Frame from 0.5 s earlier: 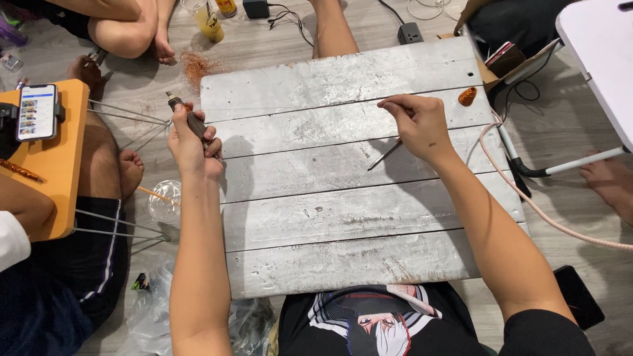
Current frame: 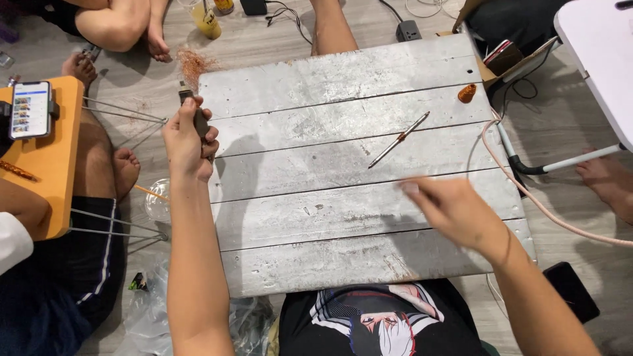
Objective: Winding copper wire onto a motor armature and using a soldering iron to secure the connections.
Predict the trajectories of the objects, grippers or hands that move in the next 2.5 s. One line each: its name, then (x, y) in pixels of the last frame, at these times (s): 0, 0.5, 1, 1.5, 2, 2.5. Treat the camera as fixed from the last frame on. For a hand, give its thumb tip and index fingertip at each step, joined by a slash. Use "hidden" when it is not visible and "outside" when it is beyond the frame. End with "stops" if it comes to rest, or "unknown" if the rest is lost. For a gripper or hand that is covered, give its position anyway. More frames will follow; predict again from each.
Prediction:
dark handheld tool with orange band and metal tip: (195, 113) (198, 115) (218, 111) (309, 143) (315, 146) (322, 164)
left hand: (188, 98)/(199, 101) (193, 100)/(202, 103) (226, 107)/(230, 107) (324, 150)/(325, 140) (333, 151)/(331, 138) (329, 180)/(331, 155)
right hand: (409, 191)/(399, 191) (534, 231)/(523, 222) (548, 221)/(545, 223) (486, 281)/(470, 253) (333, 161)/(334, 159) (342, 165)/(340, 167)

